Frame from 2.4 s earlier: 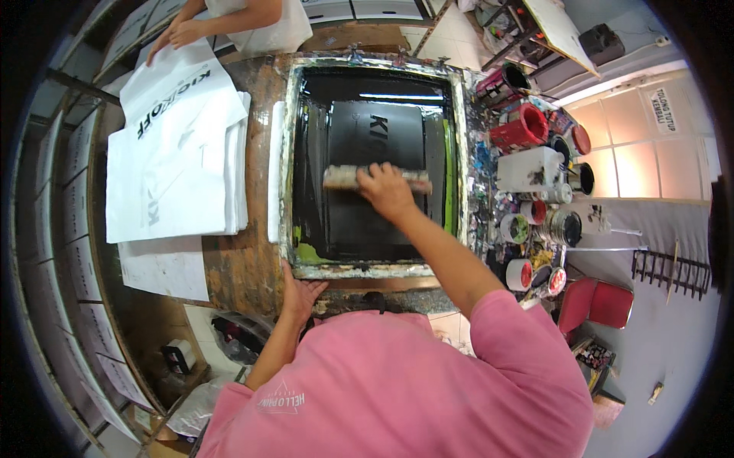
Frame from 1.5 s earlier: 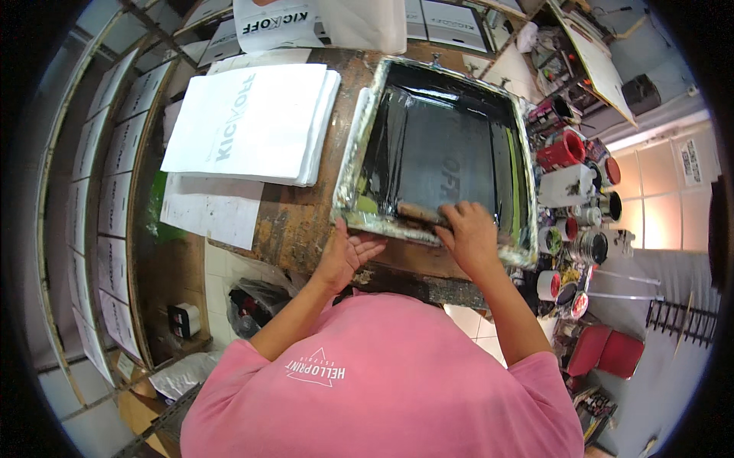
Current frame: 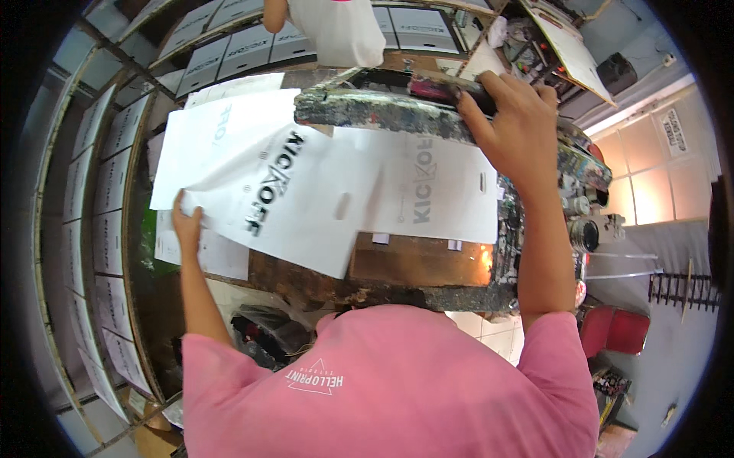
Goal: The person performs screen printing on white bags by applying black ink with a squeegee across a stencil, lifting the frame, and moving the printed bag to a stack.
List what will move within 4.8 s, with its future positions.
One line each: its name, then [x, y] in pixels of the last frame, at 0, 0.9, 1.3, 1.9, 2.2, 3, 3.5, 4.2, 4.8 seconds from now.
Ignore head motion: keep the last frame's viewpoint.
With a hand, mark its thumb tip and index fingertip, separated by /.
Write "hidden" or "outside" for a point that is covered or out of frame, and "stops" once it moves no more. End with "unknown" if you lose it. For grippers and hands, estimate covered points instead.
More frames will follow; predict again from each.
wooden squeegee: [464, 94] [426, 119] [427, 216] [422, 200] [423, 135] [448, 176] [459, 90] [455, 97] [428, 172]
ink-stained screen printing frame: [447, 112] [419, 174] [422, 175] [421, 176] [418, 176] [430, 159] [455, 106] [441, 111] [418, 170]
white KICKOFF bag: [281, 189] [275, 150] [275, 150] [275, 150] [275, 150] [275, 150] [275, 150] hidden hidden
white KICKOFF bag: [424, 185] [424, 185] [424, 185] [424, 185] [424, 185] [424, 185] [423, 185] [270, 179] [242, 170]
left hand: [201, 207]/[186, 187] [316, 246]/[342, 249] [319, 247]/[341, 248] [320, 245]/[345, 252] [317, 248]/[340, 255] [359, 232]/[350, 204] [388, 201]/[364, 177] [193, 203]/[177, 179] [320, 244]/[348, 242]
right hand: [462, 100]/[482, 84] [413, 123]/[410, 111] [411, 224]/[411, 206] [410, 210]/[408, 193] [408, 141]/[409, 130] [442, 189]/[456, 168] [457, 98]/[476, 85] [459, 104]/[479, 91] [432, 185]/[424, 168]

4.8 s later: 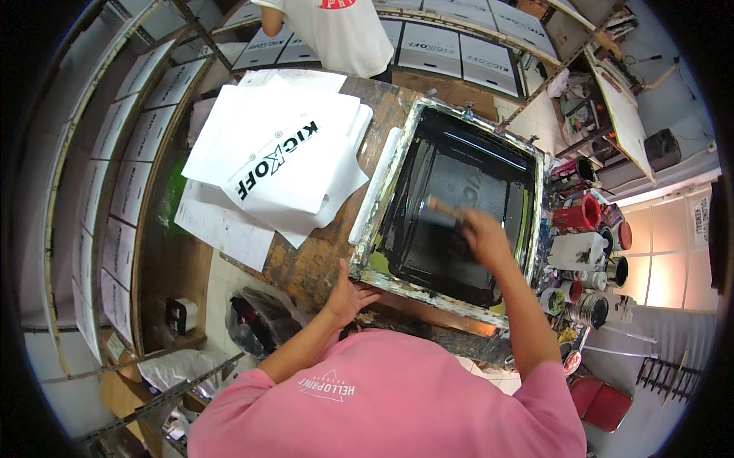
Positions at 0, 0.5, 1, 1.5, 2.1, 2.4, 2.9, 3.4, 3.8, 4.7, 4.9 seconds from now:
wooden squeegee: [464, 216] [469, 193] [433, 289] [464, 187] [450, 278] [482, 230] [517, 150] [520, 143] [518, 145] [472, 164] [457, 220]
ink-stained screen printing frame: [455, 212] [455, 215] [457, 210] [453, 214] [457, 217] [472, 208] [498, 165] [502, 159] [504, 168] [453, 214] [455, 214]
white KICKOFF bag: [448, 241] [448, 241] [448, 241] [448, 241] [448, 241] [448, 241] [448, 228] [379, 213] [286, 177] [292, 168] [292, 168]
left hand: [342, 259]/[368, 263] [343, 265]/[365, 270] [348, 255]/[366, 264] [343, 265]/[358, 273] [347, 263]/[369, 265] [377, 262]/[384, 231] [412, 252]/[394, 220] [289, 209]/[276, 180] [209, 170]/[194, 156] [338, 263]/[359, 271] [340, 262]/[359, 269]
right hand: [465, 231]/[461, 212] [454, 197]/[458, 183] [419, 295]/[424, 277] [448, 192]/[453, 180] [439, 279]/[446, 265] [472, 245]/[491, 225] [523, 159]/[540, 151] [521, 148]/[543, 145] [518, 152]/[542, 136] [458, 169]/[461, 156] [441, 225]/[447, 213]

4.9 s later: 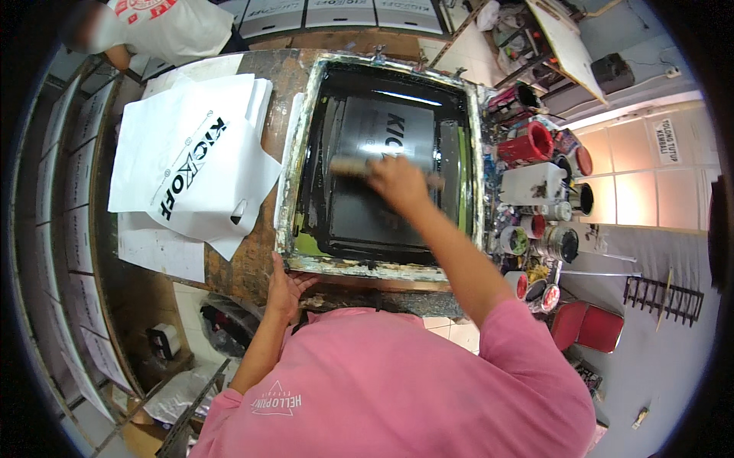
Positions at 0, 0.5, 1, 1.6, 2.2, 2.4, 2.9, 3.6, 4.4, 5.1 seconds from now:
wooden squeegee: [387, 173] [379, 249] [391, 128] [391, 253] [425, 101] [425, 69] [433, 75] [431, 140] [395, 142] [381, 244]
ink-stained screen printing frame: [383, 167] [390, 163] [385, 167] [390, 167] [409, 123] [413, 97] [406, 96] [403, 141] [383, 170] [388, 165]
white KICKOFF bag: [366, 202] [366, 202] [366, 202] [366, 202] [366, 202] [381, 189] [373, 191] [188, 44] stops
left hand: [270, 252]/[296, 250] [275, 239]/[304, 242] [274, 250]/[300, 254] [260, 258]/[290, 255] [343, 244]/[312, 208] [340, 236]/[306, 203] [331, 192]/[319, 168] [240, 213]/[236, 175] [284, 249]/[311, 252] [282, 241]/[308, 244]
right hand: [370, 182]/[374, 168] [364, 255]/[366, 237] [375, 137]/[378, 123] [383, 260]/[391, 235] [427, 107]/[464, 101] [433, 78]/[470, 73] [436, 85]/[466, 67] [433, 159]/[461, 105] [388, 152]/[391, 138] [368, 256]/[367, 237]

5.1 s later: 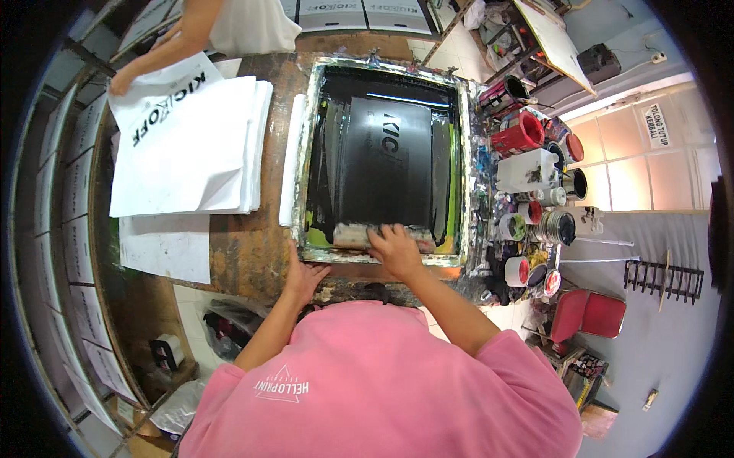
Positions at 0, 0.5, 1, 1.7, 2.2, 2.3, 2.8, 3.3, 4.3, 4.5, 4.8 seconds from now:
wooden squeegee: [384, 238] [388, 117] [397, 229] [427, 93] [431, 78] [434, 87] [429, 107] [427, 107] [391, 107] [388, 170] [385, 234]
ink-stained screen printing frame: [387, 163] [384, 165] [395, 163] [417, 113] [412, 101] [416, 103] [402, 115] [399, 110] [382, 165] [384, 165] [388, 161]
white KICKOFF bag: [376, 192] [376, 192] [376, 192] [376, 192] [387, 179] [393, 168] [357, 185] [223, 156] [272, 33] stops
left hand: [287, 240]/[312, 244] [281, 248]/[308, 254] [263, 250]/[300, 235] [344, 236]/[303, 207] [349, 178]/[331, 157] [335, 181]/[323, 161] [288, 196]/[279, 175] [139, 182]/[127, 161] [276, 251]/[304, 251] [279, 252]/[307, 250] [283, 239]/[314, 241]
right hand: [372, 251]/[371, 232] [371, 121]/[379, 113] [394, 240]/[401, 217] [433, 102]/[462, 96] [441, 85]/[462, 70] [442, 91]/[464, 76] [436, 115]/[456, 98] [442, 114]/[461, 104] [375, 112]/[379, 102] [375, 182]/[376, 165] [373, 246]/[373, 224]

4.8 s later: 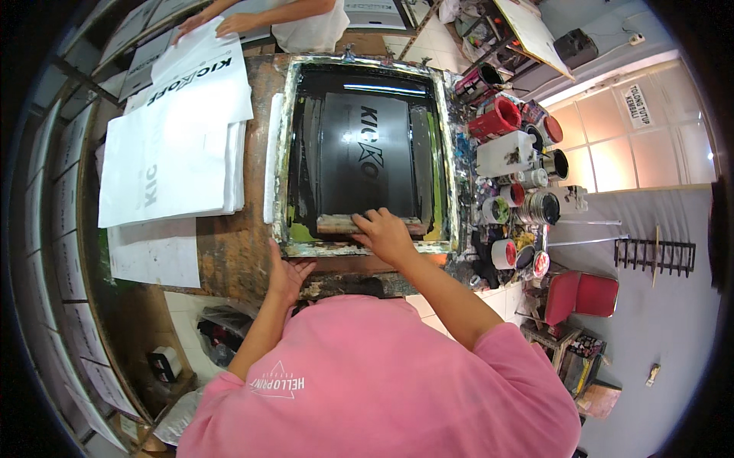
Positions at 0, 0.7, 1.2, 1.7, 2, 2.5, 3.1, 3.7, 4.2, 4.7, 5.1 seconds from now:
wooden squeegee: [369, 226] [364, 116] [380, 223] [397, 124] [396, 88] [392, 72] [381, 181] [368, 107] [368, 227] [363, 137] [368, 142]
ink-stained screen printing frame: [367, 155] [365, 160] [371, 155] [389, 134] [388, 106] [381, 89] [357, 141] [363, 158] stops
white KICKOFF bag: [353, 197] [353, 197] [353, 197] [353, 197] [360, 186] [266, 191] [188, 171] stops
left hand: [269, 238]/[300, 239] [269, 248]/[293, 253] [265, 247]/[297, 246] [325, 229]/[289, 197] [330, 220]/[299, 193] [189, 221]/[165, 195] [254, 245]/[285, 206] [261, 249]/[287, 248] [267, 237]/[295, 240] [266, 247]/[291, 252] [264, 246]/[293, 249]
right hand: [358, 239]/[356, 217] [350, 125]/[353, 112] [367, 231]/[372, 216] [390, 133]/[417, 120] [396, 96]/[425, 88] [401, 82]/[426, 67] [391, 198]/[393, 178] [353, 115]/[355, 103] [355, 244]/[354, 222] [349, 148]/[351, 133] [349, 144]/[357, 139]

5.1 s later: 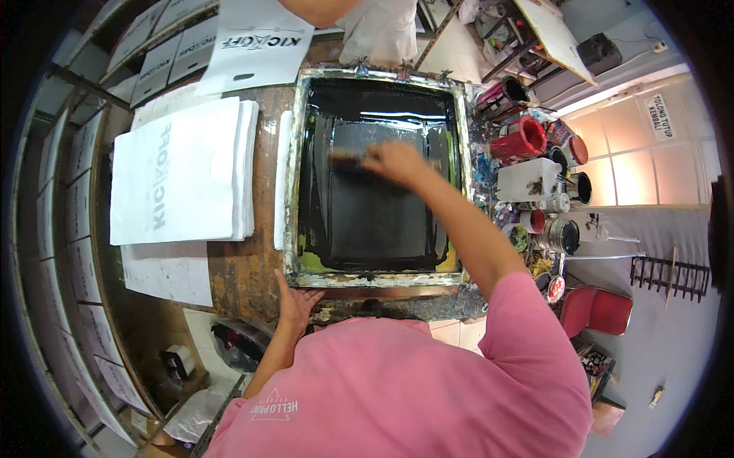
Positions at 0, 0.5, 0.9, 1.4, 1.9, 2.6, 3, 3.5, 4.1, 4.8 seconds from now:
wooden squeegee: [384, 161] [404, 209] [408, 131] [401, 77] [407, 102] [404, 91] [403, 102] [402, 115] [400, 128] [380, 111]
ink-stained screen printing frame: [381, 177] [405, 186] [406, 152] [395, 113] [393, 131] [404, 134] [394, 146] [386, 155] [385, 155] [376, 179]
white KICKOFF bag: [423, 247] [423, 247] [423, 247] [354, 213] [203, 202] [198, 225] stops
left hand: [274, 269]/[305, 268] [254, 289]/[296, 242] [344, 264]/[306, 230] [272, 232]/[254, 210] [143, 231]/[126, 216] [396, 246]/[401, 224] [400, 250]/[401, 223] [398, 251]/[400, 226] [389, 266]/[370, 211] [264, 275]/[296, 271]
right hand: [363, 165]/[373, 157] [402, 219]/[417, 182] [408, 141]/[443, 125] [422, 84]/[443, 55] [418, 111]/[445, 94] [422, 95]/[460, 95] [422, 103]/[464, 108] [412, 108]/[457, 125] [414, 138]/[439, 87] [365, 116]/[368, 105]

